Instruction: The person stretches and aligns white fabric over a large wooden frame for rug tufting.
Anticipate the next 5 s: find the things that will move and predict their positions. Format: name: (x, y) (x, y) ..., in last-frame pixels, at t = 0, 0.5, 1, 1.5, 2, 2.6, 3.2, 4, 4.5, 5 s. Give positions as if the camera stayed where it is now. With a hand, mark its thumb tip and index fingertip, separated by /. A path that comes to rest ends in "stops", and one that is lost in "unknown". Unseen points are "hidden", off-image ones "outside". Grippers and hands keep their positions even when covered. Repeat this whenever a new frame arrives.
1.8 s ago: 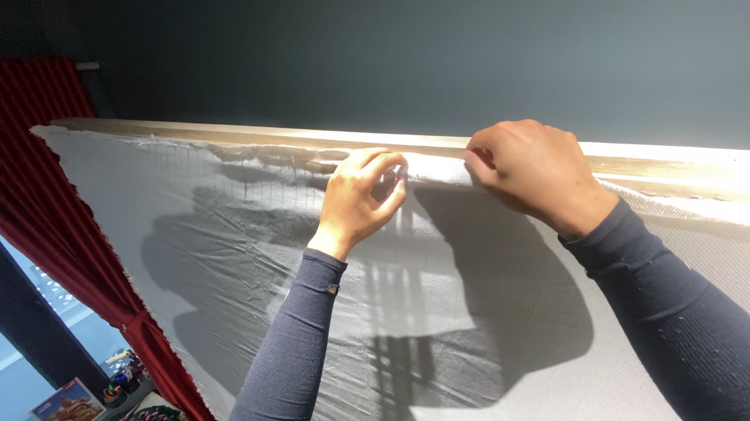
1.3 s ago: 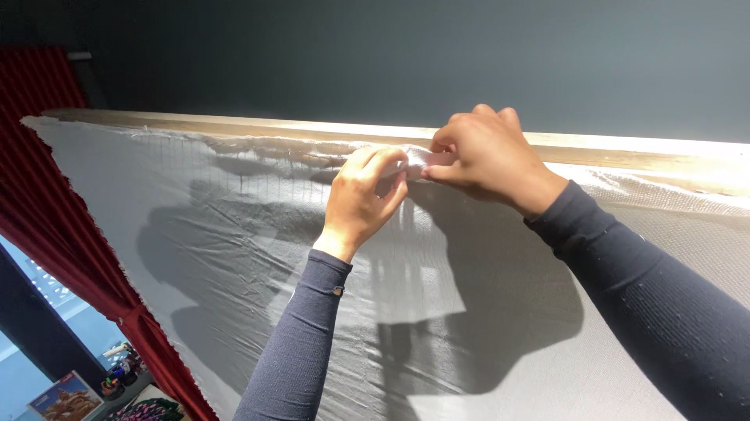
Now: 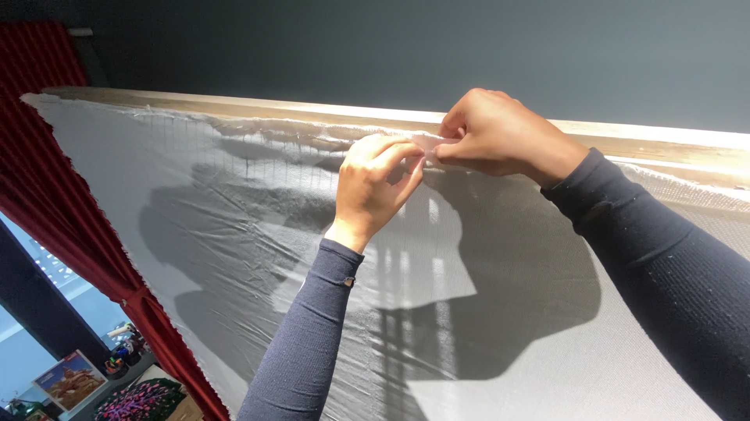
left hand: (420, 162)/(416, 152) (423, 163)/(421, 152) (426, 164)/(423, 154) (427, 164)/(425, 153) (429, 163)/(427, 153) (429, 162)/(425, 154) (430, 163)/(428, 153) (430, 162)/(429, 150) (432, 162)/(432, 156) (434, 163)/(433, 157)
right hand: (433, 157)/(457, 150) (437, 147)/(459, 155) (432, 154)/(451, 150) (431, 148)/(456, 155) (439, 146)/(462, 146) (440, 156)/(460, 146) (442, 148)/(463, 152) (443, 155)/(463, 143) (439, 151)/(467, 153) (453, 160)/(479, 153)

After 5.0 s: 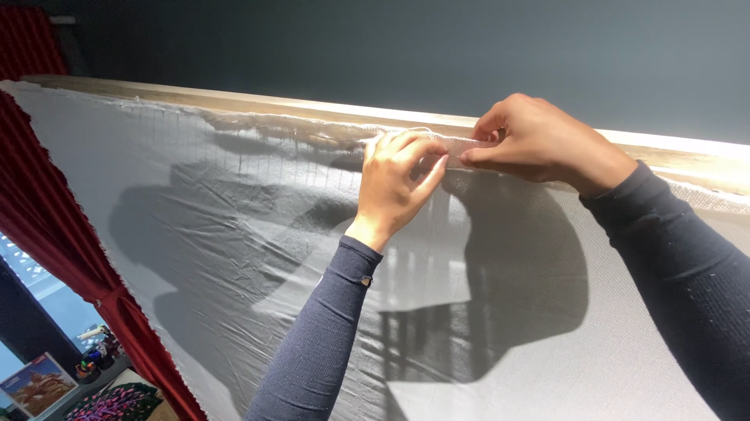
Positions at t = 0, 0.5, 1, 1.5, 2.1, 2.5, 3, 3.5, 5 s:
left hand: (442, 161)/(442, 155) (448, 160)/(449, 150) (450, 163)/(448, 156) (449, 165)/(447, 159) (452, 165)/(449, 152) (452, 164)/(450, 156) (453, 165)/(456, 153) (459, 168)/(450, 126) (460, 163)/(463, 152)
right hand: (462, 159)/(487, 153) (463, 156)/(483, 154) (458, 156)/(476, 150) (459, 155)/(475, 149) (458, 156)/(476, 152) (474, 151)/(495, 148) (473, 165)/(486, 146) (476, 157)/(489, 142) (478, 159)/(491, 150)

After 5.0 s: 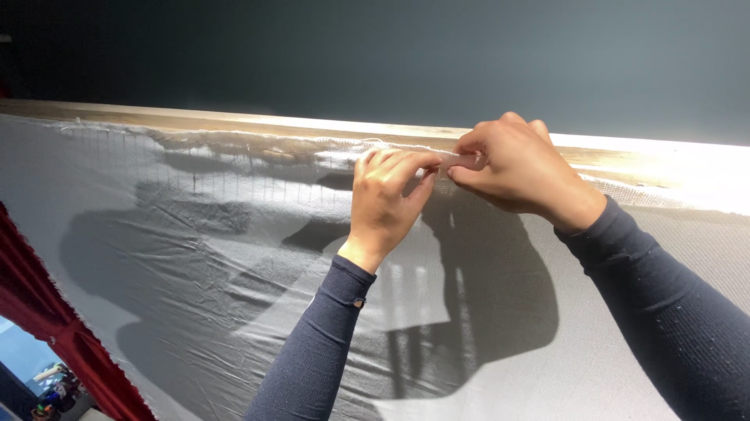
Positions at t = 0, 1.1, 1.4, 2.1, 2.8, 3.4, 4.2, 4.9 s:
left hand: (432, 175)/(435, 164) (435, 173)/(439, 160) (434, 176)/(442, 163) (442, 176)/(443, 165) stops

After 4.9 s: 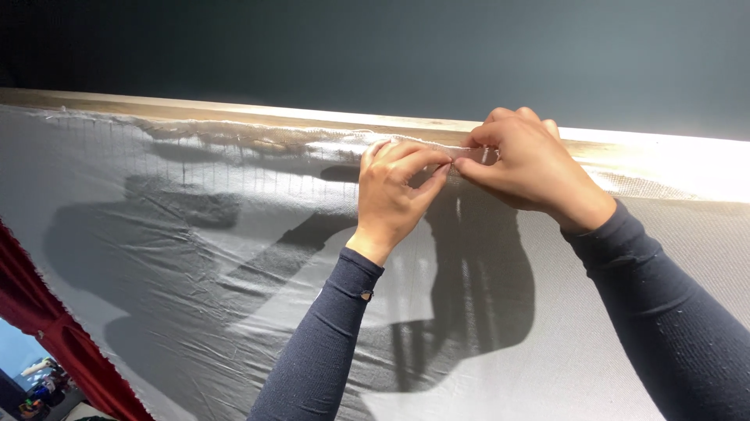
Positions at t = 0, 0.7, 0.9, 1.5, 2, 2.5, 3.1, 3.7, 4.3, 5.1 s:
left hand: (446, 168)/(444, 162) (447, 164)/(448, 155) (446, 165)/(449, 156) (453, 164)/(452, 158) (453, 163)/(453, 158) (453, 162)/(452, 158) (454, 167)/(454, 160) (453, 162)/(453, 154) (453, 164)/(455, 155) (461, 170)/(460, 156)
right hand: (457, 165)/(469, 155) (462, 169)/(471, 152) (468, 169)/(477, 153) (466, 161)/(478, 160) (466, 163)/(479, 162) (467, 162)/(477, 159) (465, 162)/(477, 158) (465, 159)/(481, 157) (472, 157)/(485, 154) (481, 163)/(493, 163)

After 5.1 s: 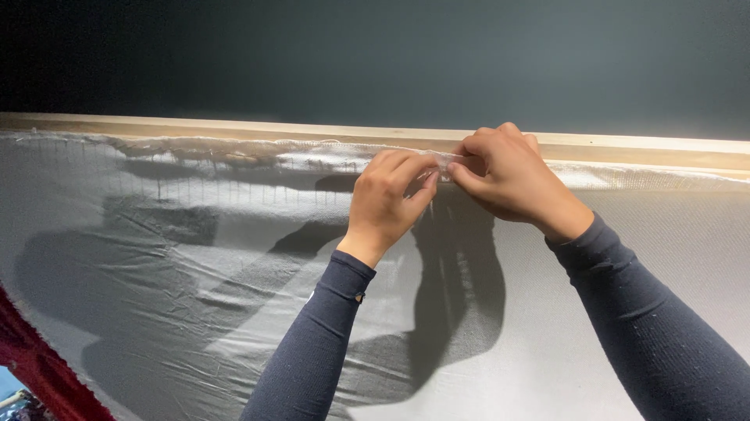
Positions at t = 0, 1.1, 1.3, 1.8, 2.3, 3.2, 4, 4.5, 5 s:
white tufting fabric: (390, 292) (392, 291) (394, 292) (397, 293) (400, 293) (400, 294) (404, 293) stops
left hand: (433, 174)/(432, 162) (438, 174)/(436, 168) (438, 173)/(434, 166) (447, 180)/(450, 163) (447, 173)/(448, 160) (455, 180)/(455, 167) (459, 175)/(455, 171) (463, 179)/(462, 170) (466, 185)/(469, 171)
right hand: (452, 167)/(463, 167) (449, 167)/(459, 170) (453, 172)/(461, 166) (457, 170)/(471, 172) (457, 168)/(470, 167) (466, 182)/(475, 165) (471, 173)/(485, 173) (474, 172)/(485, 165) (481, 180)/(493, 170)

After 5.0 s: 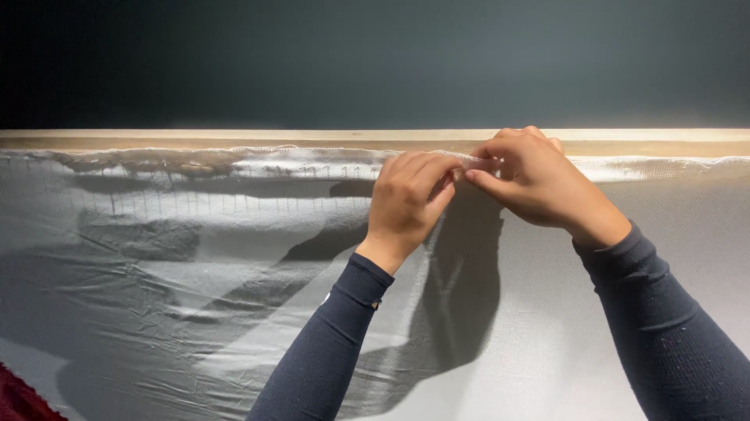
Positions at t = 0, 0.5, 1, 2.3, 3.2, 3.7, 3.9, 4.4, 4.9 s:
white tufting fabric: (398, 295) (400, 294) (401, 292) (407, 295) (409, 295) (413, 294) (414, 294) (450, 293) (465, 290)
left hand: (453, 182)/(455, 168) (452, 178)/(454, 166) (456, 173)/(457, 162) (463, 174)/(463, 157) (465, 172)/(464, 157) (459, 174)/(459, 163) (461, 174)/(462, 164) (449, 175)/(448, 169) (451, 169)/(450, 167)
right hand: (467, 177)/(477, 166) (468, 174)/(476, 168) (465, 170)/(476, 167) (471, 165)/(477, 159) (475, 164)/(485, 160) (490, 170)/(506, 162) (496, 162)/(508, 156) (541, 174)/(555, 153) (558, 158)/(564, 172)

